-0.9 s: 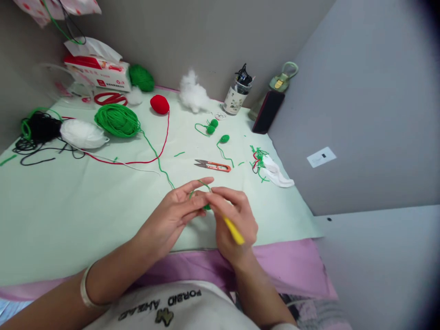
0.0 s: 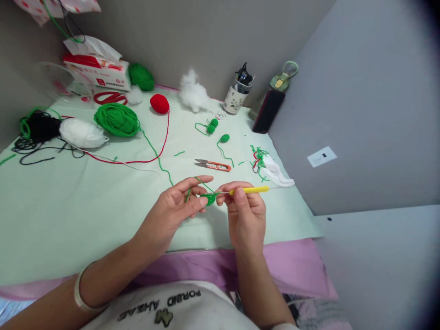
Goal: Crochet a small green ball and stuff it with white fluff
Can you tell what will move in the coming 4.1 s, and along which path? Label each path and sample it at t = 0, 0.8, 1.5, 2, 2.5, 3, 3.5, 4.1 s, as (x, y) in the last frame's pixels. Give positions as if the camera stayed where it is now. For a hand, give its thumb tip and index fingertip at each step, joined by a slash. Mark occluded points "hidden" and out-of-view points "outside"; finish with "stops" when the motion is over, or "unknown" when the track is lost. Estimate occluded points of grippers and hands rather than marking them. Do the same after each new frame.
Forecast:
yellow-handled crochet hook: (252, 191) (226, 244) (240, 224) (252, 189) (257, 194) (254, 195) (264, 206) (254, 199)
left hand: (210, 195)/(212, 178) (213, 198)/(212, 177) (212, 191)/(216, 181) (210, 194)/(213, 181) (212, 196)/(214, 178) (213, 196)/(218, 186) (210, 199)/(212, 182) (215, 198)/(216, 180)
right hand: (237, 187)/(226, 190) (213, 211)/(203, 202) (219, 204)/(210, 195) (237, 188)/(225, 192) (239, 190)/(228, 192) (235, 192)/(224, 194) (238, 200)/(225, 199) (232, 192)/(221, 194)

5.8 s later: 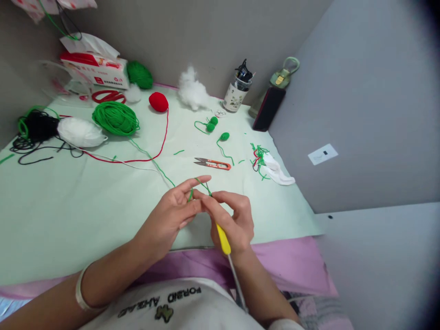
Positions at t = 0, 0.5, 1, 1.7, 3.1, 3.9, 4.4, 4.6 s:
yellow-handled crochet hook: (224, 240) (237, 223) (255, 194) (262, 208) (226, 235) (257, 198) (259, 209) (224, 236)
right hand: (212, 207)/(202, 200) (214, 203)/(205, 195) (232, 190)/(221, 190) (234, 198)/(222, 195) (214, 207)/(205, 199) (233, 193)/(220, 193) (230, 200)/(216, 195) (212, 208)/(200, 200)

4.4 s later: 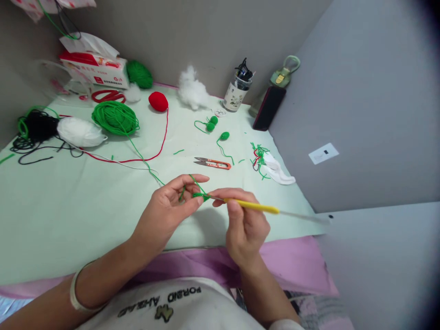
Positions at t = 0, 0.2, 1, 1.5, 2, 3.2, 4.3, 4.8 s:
yellow-handled crochet hook: (258, 207) (224, 235) (259, 198) (258, 207) (252, 200) (223, 233) (259, 216) (224, 242)
left hand: (207, 195)/(207, 180) (209, 193)/(210, 176) (207, 191)/(210, 177) (205, 195)/(206, 180) (211, 196)/(213, 180) (210, 199)/(208, 174) (206, 196)/(206, 182) (210, 194)/(207, 169)
right hand: (230, 199)/(216, 194) (211, 207)/(200, 199) (234, 193)/(222, 192) (228, 201)/(215, 195) (229, 194)/(217, 194) (210, 206)/(199, 196) (228, 206)/(217, 201) (211, 209)/(199, 202)

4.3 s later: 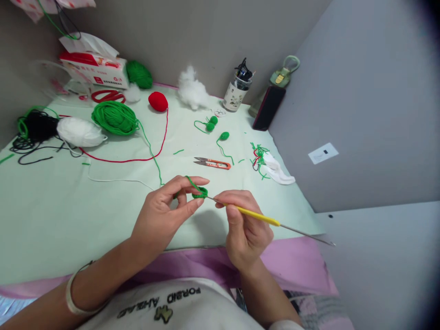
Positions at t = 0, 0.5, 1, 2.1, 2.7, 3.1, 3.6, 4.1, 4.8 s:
yellow-handled crochet hook: (259, 217) (224, 243) (255, 204) (250, 195) (257, 196) (221, 246) (251, 195) (250, 197) (255, 203)
small green crochet piece in progress: (200, 192) (209, 196) (210, 201) (209, 201) (200, 196) (207, 197) (206, 201) (205, 200) (210, 202)
left hand: (206, 197)/(207, 183) (210, 195)/(208, 170) (213, 196)/(212, 176) (211, 197)/(214, 184) (202, 196)/(206, 181) (210, 197)/(212, 175) (209, 198)/(214, 179) (208, 197)/(213, 182) (211, 199)/(207, 170)
right hand: (228, 207)/(217, 202) (211, 210)/(200, 203) (223, 197)/(213, 193) (229, 190)/(217, 190) (235, 193)/(221, 194) (211, 210)/(200, 202) (228, 192)/(217, 192) (228, 193)/(217, 193) (230, 195)/(219, 194)

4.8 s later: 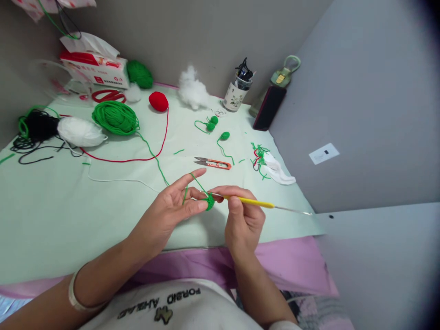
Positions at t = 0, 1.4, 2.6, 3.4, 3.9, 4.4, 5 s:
yellow-handled crochet hook: (255, 203) (257, 229) (254, 198) (245, 227) (263, 203) (235, 230) (252, 191)
small green crochet piece in progress: (210, 202) (200, 198) (207, 197) (203, 194) (200, 198) (205, 204) (203, 200)
left hand: (211, 198)/(207, 169) (204, 200)/(205, 174) (210, 196)/(212, 177) (209, 194)/(207, 172) (202, 194)/(207, 175) (208, 191)/(214, 180) (205, 197)/(208, 181)
right hand: (230, 195)/(218, 193) (221, 215)/(208, 205) (226, 191)/(216, 190) (220, 206)/(208, 199) (240, 197)/(226, 197) (218, 205)/(207, 198) (236, 190)/(223, 193)

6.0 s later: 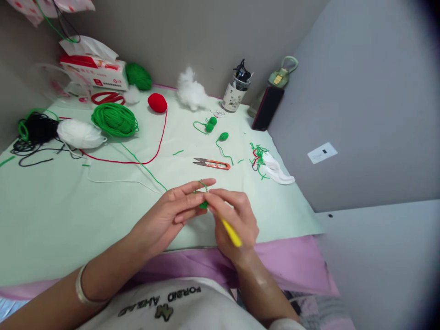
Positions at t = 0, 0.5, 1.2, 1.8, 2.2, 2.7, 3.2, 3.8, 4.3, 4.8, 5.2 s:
yellow-handled crochet hook: (232, 233) (249, 189) (251, 202) (248, 197) (255, 199) (255, 200) (262, 202) (251, 213) (251, 194) (256, 196) (254, 220)
small green crochet piece in progress: (203, 204) (205, 200) (206, 201) (206, 201) (202, 199) (206, 201) (199, 193) (199, 196) (206, 200) stops
left hand: (209, 191)/(215, 180) (206, 196)/(209, 181) (208, 196)/(211, 178) (207, 194)/(210, 180) (204, 197)/(206, 182) (207, 196)/(210, 178) (203, 188)/(208, 176) (204, 196)/(204, 180) (206, 195)/(210, 179) stops
right hand: (215, 207)/(206, 197) (233, 188)/(220, 191) (233, 196)/(221, 196) (228, 193)/(216, 193) (232, 196)/(217, 195) (235, 195)/(220, 196) (236, 195)/(225, 191) (221, 204)/(208, 196) (236, 191)/(222, 192) (238, 194)/(222, 195) (225, 205)/(214, 197)

